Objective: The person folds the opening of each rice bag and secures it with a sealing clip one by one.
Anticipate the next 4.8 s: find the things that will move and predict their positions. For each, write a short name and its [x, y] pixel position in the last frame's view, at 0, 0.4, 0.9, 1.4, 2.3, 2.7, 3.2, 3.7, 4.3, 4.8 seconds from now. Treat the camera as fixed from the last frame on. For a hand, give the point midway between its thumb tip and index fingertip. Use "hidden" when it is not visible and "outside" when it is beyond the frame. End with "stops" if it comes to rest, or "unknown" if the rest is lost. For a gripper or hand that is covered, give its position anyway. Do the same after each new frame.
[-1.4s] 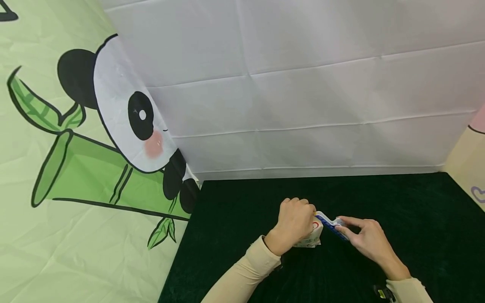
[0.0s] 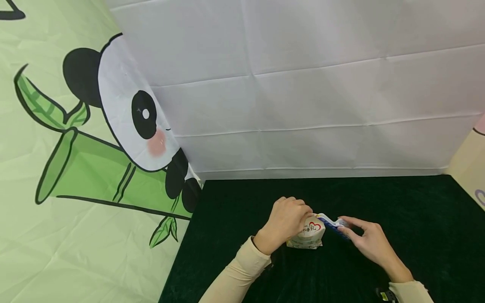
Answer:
left hand: [304, 213] [305, 208] [302, 203] [298, 206] [290, 222] stops

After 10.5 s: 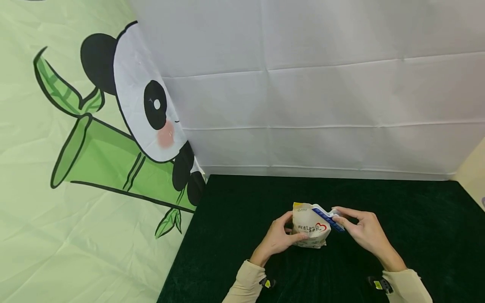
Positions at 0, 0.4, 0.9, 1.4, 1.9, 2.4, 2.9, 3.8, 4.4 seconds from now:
blue and white sealing clip: [329, 217] [328, 220] [327, 219] [325, 217] [323, 216] [322, 216] stops

